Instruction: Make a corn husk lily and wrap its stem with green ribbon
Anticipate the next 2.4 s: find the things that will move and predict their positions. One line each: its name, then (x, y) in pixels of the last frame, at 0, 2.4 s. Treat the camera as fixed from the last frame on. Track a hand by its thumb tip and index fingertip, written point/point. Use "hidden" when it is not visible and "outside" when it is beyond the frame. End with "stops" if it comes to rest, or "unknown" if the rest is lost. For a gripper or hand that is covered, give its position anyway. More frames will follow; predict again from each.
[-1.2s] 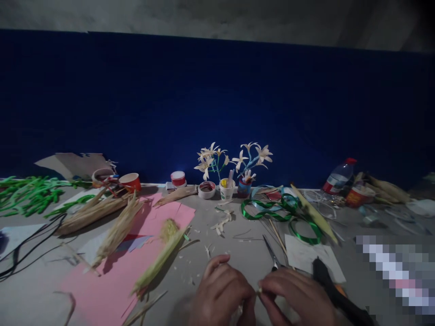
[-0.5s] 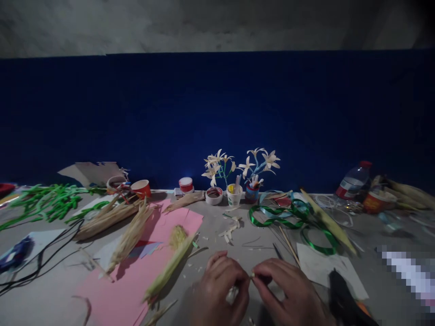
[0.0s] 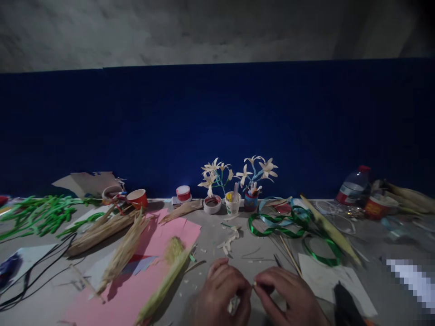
thin flower stem with yellow-green stamen: (252, 286) (239, 303)
left hand: (239, 285)/(247, 297) (241, 299)/(239, 313)

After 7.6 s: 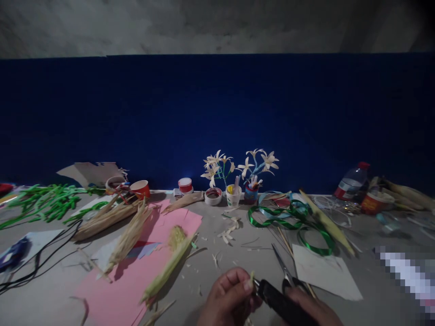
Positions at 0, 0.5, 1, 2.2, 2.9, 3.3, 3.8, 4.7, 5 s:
thin flower stem with yellow-green stamen: (252, 283) (228, 272) (218, 267) (219, 269) (217, 263) (217, 263) (239, 269) (253, 277) (253, 277)
black hot glue gun: hidden hidden (331, 287) (343, 304) stops
pale corn husk petal: hidden hidden hidden (227, 232) (227, 233) (225, 235) (247, 268) (262, 265) (263, 271)
left hand: (251, 283)/(247, 292) (228, 269)/(224, 277) (217, 268)/(216, 274) (218, 271)/(215, 280) (215, 265)/(213, 271) (215, 265)/(214, 270) (237, 269)/(236, 273) (251, 279)/(248, 282) (252, 281)/(249, 285)

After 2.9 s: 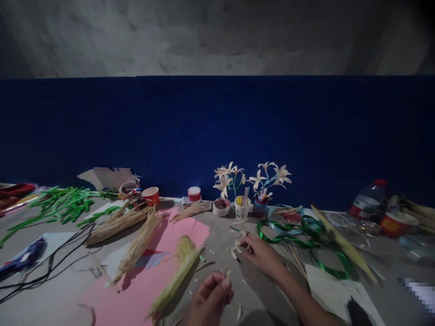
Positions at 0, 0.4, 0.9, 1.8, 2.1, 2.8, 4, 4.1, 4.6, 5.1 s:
thin flower stem with yellow-green stamen: (228, 280) (228, 280) (252, 288) (268, 299) (269, 299) (271, 311) (272, 309) (272, 309) (273, 311) (273, 313)
pale corn husk petal: (236, 247) (234, 249) (262, 288) (278, 285) (278, 292) (288, 323) (282, 305) (282, 305) (284, 307) (286, 309)
left hand: (227, 281)/(223, 289) (227, 281)/(224, 288) (251, 288)/(249, 293) (267, 300)/(263, 304) (269, 303)/(265, 307) (270, 314)/(270, 321) (271, 311)/(267, 316) (272, 312)/(267, 316) (276, 315)/(268, 319) (273, 317)/(268, 321)
right hand: (239, 253)/(238, 245) (239, 247)/(238, 246) (266, 284)/(267, 293) (278, 294)/(285, 306) (277, 301)/(284, 315) (284, 323)/(284, 322) (280, 306)/(287, 317) (279, 307)/(287, 320) (278, 306)/(284, 312) (278, 305)/(284, 297)

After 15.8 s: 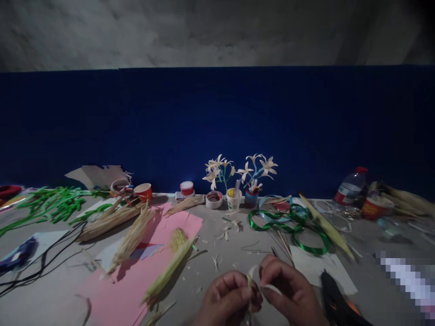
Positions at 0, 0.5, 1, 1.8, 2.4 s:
thin flower stem with yellow-green stamen: (250, 292) (255, 293) (255, 294) (254, 294) (257, 298)
left hand: (251, 290)/(247, 298) (256, 292)/(250, 297) (256, 293)/(251, 301) (255, 295)/(250, 303) (257, 301)/(251, 306)

